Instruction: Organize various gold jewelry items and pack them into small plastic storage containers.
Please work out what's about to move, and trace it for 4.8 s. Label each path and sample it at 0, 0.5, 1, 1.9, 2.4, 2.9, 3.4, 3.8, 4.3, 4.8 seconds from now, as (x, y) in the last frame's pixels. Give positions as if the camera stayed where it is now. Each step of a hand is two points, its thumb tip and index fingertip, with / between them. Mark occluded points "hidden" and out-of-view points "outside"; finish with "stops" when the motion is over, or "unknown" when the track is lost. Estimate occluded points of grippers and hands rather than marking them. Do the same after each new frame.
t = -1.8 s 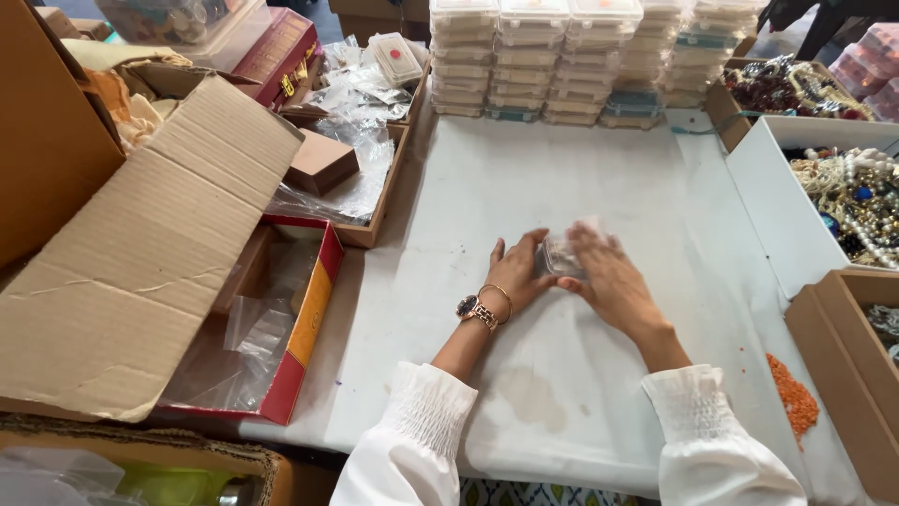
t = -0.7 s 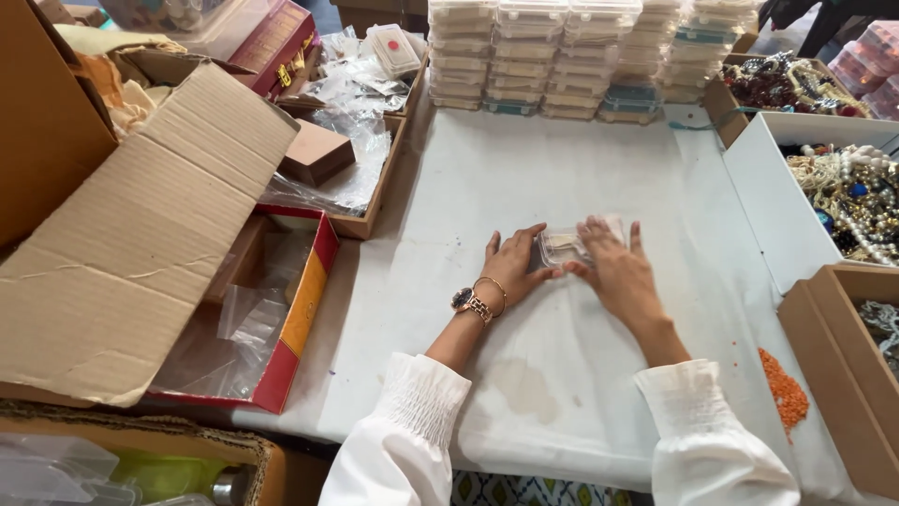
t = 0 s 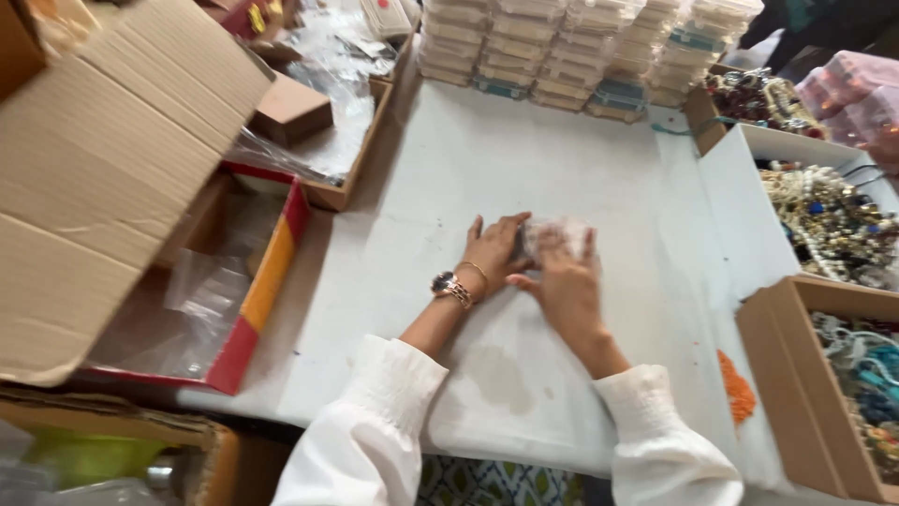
pale pink cloth: (562, 231) (573, 230) (565, 228) (592, 224) (595, 222) (594, 221) (581, 222) (559, 227) stops
right hand: (516, 279)/(556, 229) (527, 276)/(554, 231) (531, 288)/(548, 231) (552, 262)/(569, 217) (561, 255)/(580, 215) (563, 256)/(578, 217) (550, 270)/(562, 222) (528, 282)/(542, 228) (517, 288)/(538, 227) (515, 293)/(535, 235)

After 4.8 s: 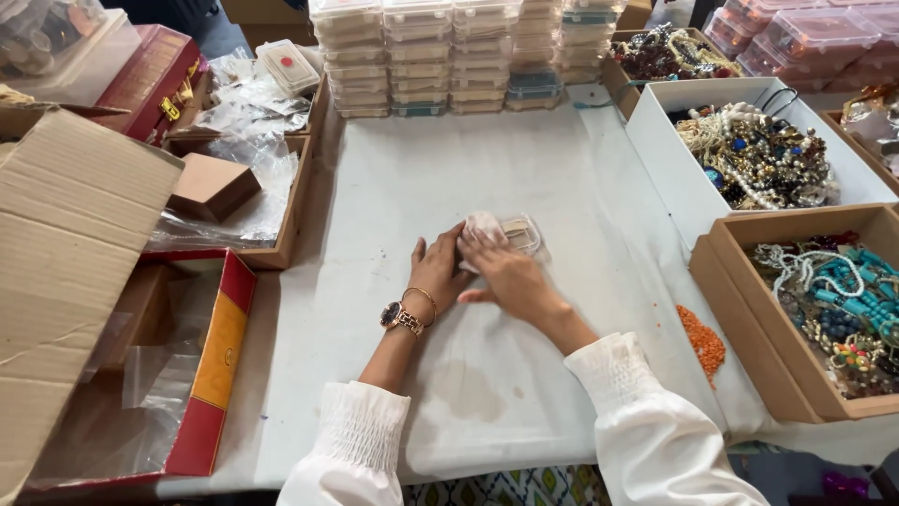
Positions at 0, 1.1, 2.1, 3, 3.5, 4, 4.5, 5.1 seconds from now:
pale pink cloth: (482, 229) (477, 233) (523, 218) (497, 222) (490, 225) (484, 227) (533, 215) (527, 209)
right hand: (457, 301)/(464, 240) (463, 302)/(474, 247) (488, 272)/(506, 214) (469, 286)/(475, 226) (464, 295)/(468, 232) (452, 305)/(460, 239) (493, 266)/(511, 212) (501, 256)/(504, 209)

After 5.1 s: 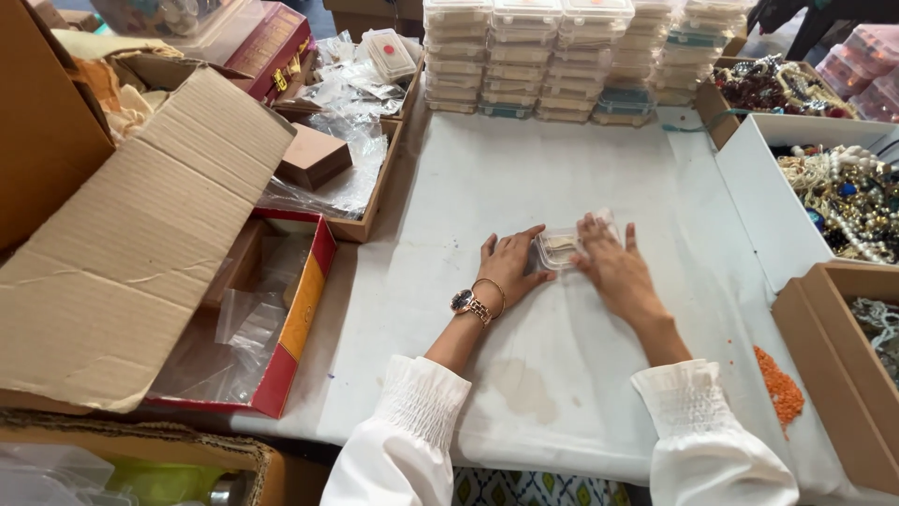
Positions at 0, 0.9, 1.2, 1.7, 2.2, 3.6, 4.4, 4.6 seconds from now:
small clear plastic container: (573, 249) (565, 241) (590, 211) (578, 219) (617, 134) (631, 81) (639, 91) (639, 91)
pale pink cloth: (598, 225) (687, 260) stops
left hand: (551, 279)/(541, 226) (554, 259)/(531, 223) (561, 259)/(514, 201) (576, 285)/(554, 231) (570, 290)/(557, 251) (574, 298)/(564, 262) (583, 295)/(571, 258) (582, 290)/(572, 252)
right hand: (570, 266)/(582, 219) (581, 263)/(586, 234) (600, 245)/(610, 219) (594, 236)/(596, 211) (629, 155)/(623, 132) (632, 99)/(635, 83) (700, 153)/(726, 134) (772, 159)/(794, 148)

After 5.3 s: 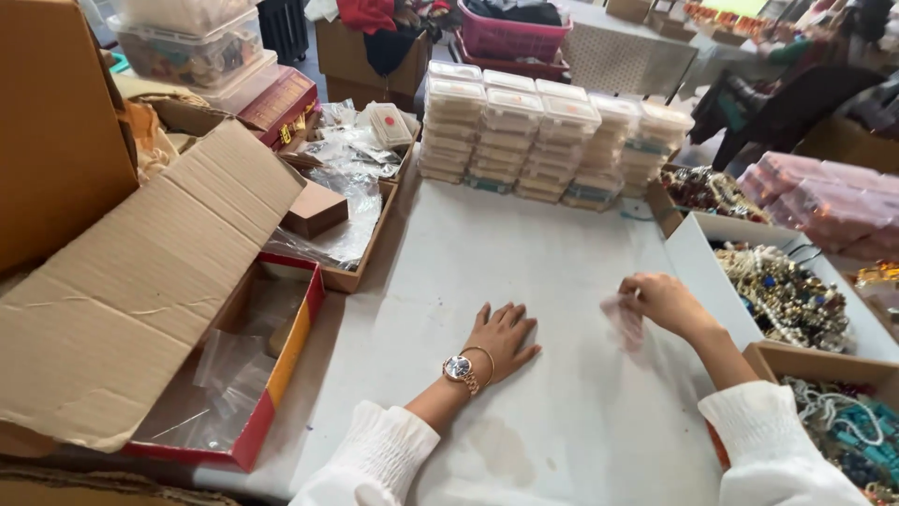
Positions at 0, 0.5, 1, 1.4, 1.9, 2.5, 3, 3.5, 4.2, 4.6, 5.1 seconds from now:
pale pink cloth: (625, 318) (604, 305) stops
right hand: (623, 300)/(624, 295) (709, 258)/(726, 257) (744, 311)/(751, 304) (777, 295)/(775, 279) (738, 318)/(732, 316) (763, 292)/(753, 283) (759, 303)/(759, 295) (754, 302)/(744, 294) (818, 280)/(814, 268) (776, 308)/(775, 303) (795, 300)/(803, 295)

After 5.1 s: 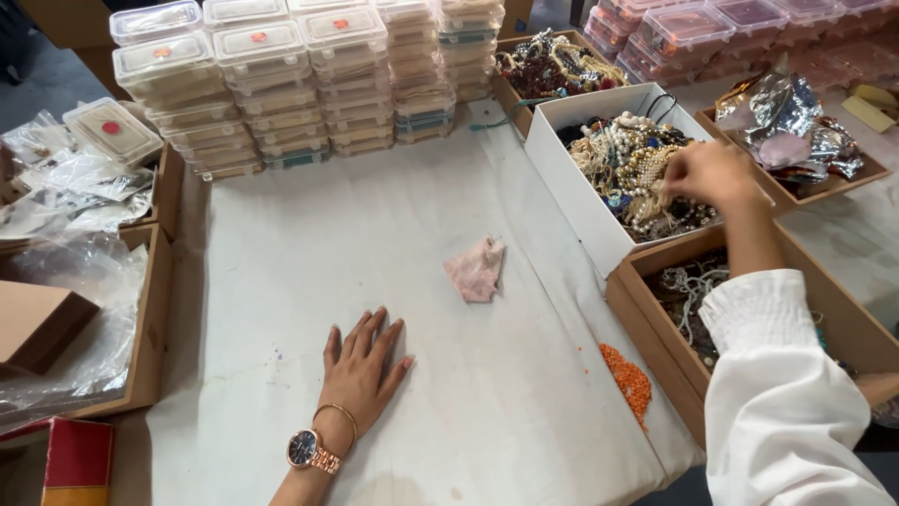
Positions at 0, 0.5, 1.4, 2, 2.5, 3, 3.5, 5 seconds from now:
gold multi-strand necklace: (655, 171) (722, 108) (474, 234) (322, 335) (341, 302) (346, 306) (362, 316) (404, 250)
left hand: (405, 361)/(395, 320) (405, 361)/(395, 321) (398, 353)/(386, 325) (326, 271)/(324, 245) (336, 236)/(335, 226) (327, 245)/(324, 236) (376, 265)/(377, 243) (316, 309)/(319, 291)
right hand: (664, 192)/(670, 182) (792, 40)/(798, 33) (508, 172)/(510, 153) (365, 252)/(362, 233) (362, 246)/(370, 231) (377, 247)/(390, 234) (388, 249)/(392, 236) (481, 195)/(487, 185)

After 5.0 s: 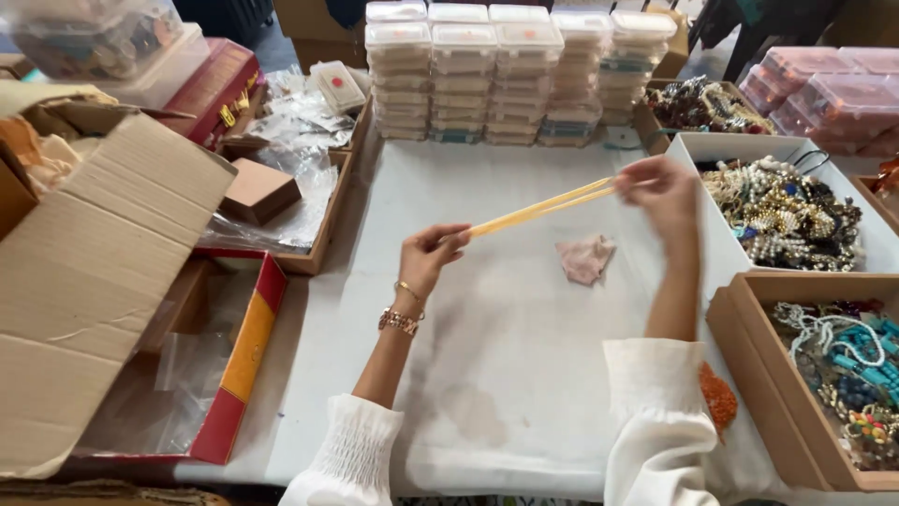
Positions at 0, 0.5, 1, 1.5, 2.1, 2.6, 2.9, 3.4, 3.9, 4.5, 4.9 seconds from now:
gold multi-strand necklace: (542, 208) (510, 267) (510, 268) (509, 271) (505, 275) (506, 273) stops
left hand: (461, 237)/(465, 227) (455, 274)/(455, 270) (437, 272)/(435, 271) (445, 283)/(440, 280) (439, 301)/(431, 292) (446, 289)/(440, 285) (444, 289)/(438, 287) (441, 289)/(436, 288) (453, 289)/(448, 283) stops
right hand: (617, 179)/(625, 172) (562, 254)/(562, 251) (570, 248)/(574, 236) (567, 256)/(567, 250) (565, 257)/(566, 249) (562, 256)/(563, 248) (558, 266)/(556, 249) (562, 260)/(562, 251) (568, 263)/(564, 253) stops

